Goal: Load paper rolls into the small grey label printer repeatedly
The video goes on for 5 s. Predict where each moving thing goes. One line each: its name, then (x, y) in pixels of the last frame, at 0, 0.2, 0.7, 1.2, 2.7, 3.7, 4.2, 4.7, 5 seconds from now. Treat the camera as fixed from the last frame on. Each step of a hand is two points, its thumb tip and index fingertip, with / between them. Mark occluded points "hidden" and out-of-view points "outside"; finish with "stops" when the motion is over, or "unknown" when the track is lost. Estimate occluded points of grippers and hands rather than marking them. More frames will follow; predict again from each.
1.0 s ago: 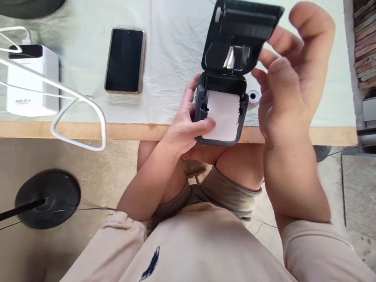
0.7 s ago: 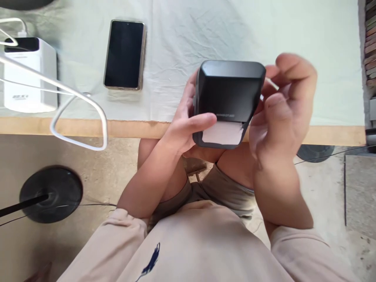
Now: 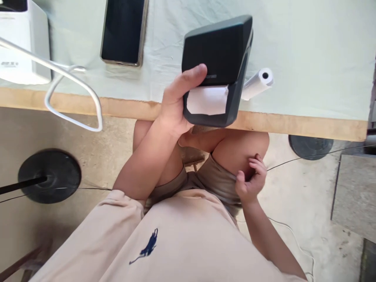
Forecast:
small grey label printer: (215, 72) (215, 70) (220, 76) (216, 74) (222, 72) (227, 86) (236, 65) (232, 61) (232, 60)
thin paper roll with wide black core: (207, 100) (207, 98) (207, 98) (203, 93) (210, 98) (218, 111) (228, 81) (352, 71) (295, 75)
left hand: (192, 44)/(217, 58) (198, 44)/(212, 70) (200, 59)/(223, 43) (182, 57)/(225, 40) (204, 60)/(222, 35) (201, 58)/(214, 57) (213, 60)/(224, 58) (207, 58)/(224, 57) (204, 60)/(218, 57)
right hand: (239, 170)/(248, 164) (233, 165)/(242, 159) (240, 172)/(248, 167) (226, 162)/(228, 156) (225, 156)/(225, 153) (228, 89)/(229, 63) (223, 80)/(243, 71) (321, 57)/(325, 56) (274, 89)/(296, 69)

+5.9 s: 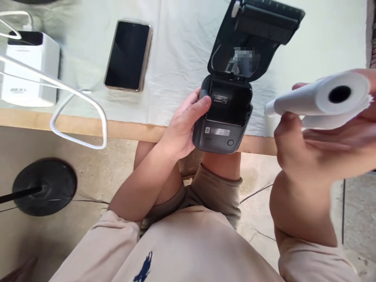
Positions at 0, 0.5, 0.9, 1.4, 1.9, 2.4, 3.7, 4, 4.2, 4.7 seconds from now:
small grey label printer: (230, 96) (225, 93) (227, 92) (223, 111) (224, 112) (223, 114) (226, 98) (217, 90) stops
white paper roll with narrow core: (243, 111) (231, 111) (223, 117) (218, 140) (218, 140) (219, 139) (312, 124) (261, 113) (249, 112) (253, 120)
left hand: (208, 95)/(220, 92) (214, 91)/(217, 87) (224, 123)/(210, 82) (220, 109)/(211, 80) (225, 99)/(221, 91) (205, 90)/(212, 92) (195, 83)/(227, 78) (185, 79)/(213, 82) (175, 81)/(209, 83) (172, 84)/(208, 83)

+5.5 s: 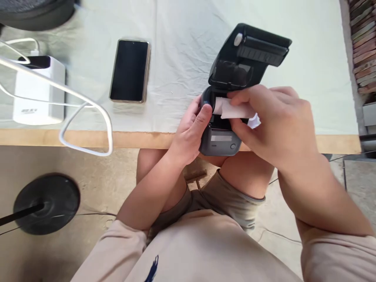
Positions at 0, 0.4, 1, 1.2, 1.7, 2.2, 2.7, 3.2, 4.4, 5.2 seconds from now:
small grey label printer: (226, 102) (224, 98) (226, 119) (222, 121) (219, 110) (226, 115) (230, 124) (226, 123) (198, 84) (194, 86)
thin paper roll with wide black core: (234, 108) (220, 114) (224, 139) (215, 143) (216, 128) (222, 130) (224, 148) (222, 141) (199, 93) (298, 61)
left hand: (212, 96)/(220, 99) (216, 110)/(209, 90) (221, 125)/(203, 85) (210, 106)/(212, 78) (207, 88)/(225, 109) (217, 94)/(234, 90) (233, 114)/(223, 113) (238, 109)/(225, 107) (183, 80)/(189, 83) (182, 88)/(184, 90)
right hand: (236, 118)/(227, 106) (220, 137)/(214, 135) (317, 115)/(329, 84) (290, 167)/(292, 158) (251, 180)/(256, 173) (248, 181)/(251, 176) (242, 177)/(245, 173) (274, 177)/(279, 170) (214, 85)/(206, 91) (293, 75)/(305, 52)

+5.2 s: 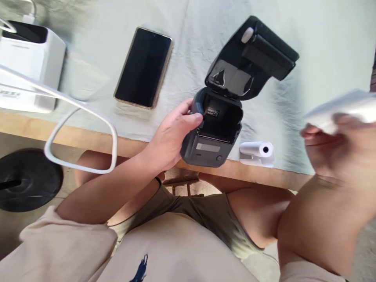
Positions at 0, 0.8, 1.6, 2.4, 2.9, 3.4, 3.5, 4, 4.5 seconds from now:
small grey label printer: (219, 110) (225, 107) (221, 109) (221, 115) (226, 112) (222, 127) (223, 130) (226, 124) (223, 129)
thin paper roll with wide black core: (341, 111) (294, 123) stops
white paper roll with narrow core: (256, 151) (259, 148) (247, 140) (229, 127) (225, 133) (224, 154) (218, 159) (222, 152) (215, 154)
left hand: (204, 108)/(206, 111) (208, 104)/(214, 109) (212, 107)/(211, 107) (220, 112)/(215, 109) (222, 147)/(217, 105) (227, 144)/(210, 88) (232, 138)/(215, 99) (213, 98)/(221, 118) (216, 100)/(207, 117)
right hand: (331, 125)/(349, 102) (249, 150)/(250, 138) unknown

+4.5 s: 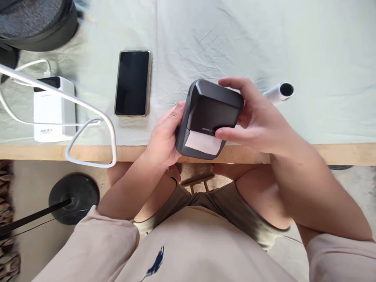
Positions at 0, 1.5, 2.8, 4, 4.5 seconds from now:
small grey label printer: (209, 118) (199, 97) (203, 97) (204, 96) (201, 105)
thin paper roll with wide black core: (279, 93) hidden (313, 68) (293, 59) (215, 101)
white paper roll with narrow core: (203, 143) (259, 103) (239, 111) stops
left hand: (191, 93)/(192, 111) (180, 97)/(189, 110) (187, 97)/(193, 108) (190, 99)/(195, 105) (194, 107)/(198, 103)
right hand: (214, 135)/(213, 87) (236, 115)/(241, 101) (285, 84)/(302, 65) (257, 96)/(264, 49) (222, 111)/(201, 105)

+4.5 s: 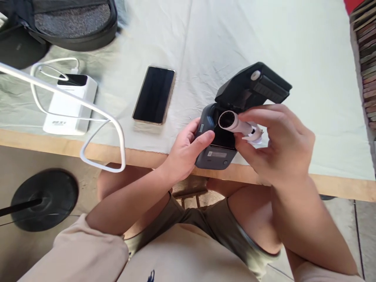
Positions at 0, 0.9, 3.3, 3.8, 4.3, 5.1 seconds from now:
small grey label printer: (222, 125) (225, 125) (225, 136) (215, 136) (222, 144) (224, 146)
thin paper roll with wide black core: (238, 125) (233, 136) (225, 147) (210, 157) (216, 165) (217, 164)
left hand: (220, 127)/(216, 122) (226, 126)/(219, 122) (221, 167)/(210, 119) (215, 135)/(210, 125) (219, 146)/(217, 127) (213, 117)/(221, 123)
right hand: (240, 134)/(227, 126) (233, 139)/(223, 131) (279, 133)/(311, 69) (306, 128)/(261, 148) (231, 155)/(236, 129) (228, 161)/(236, 132)

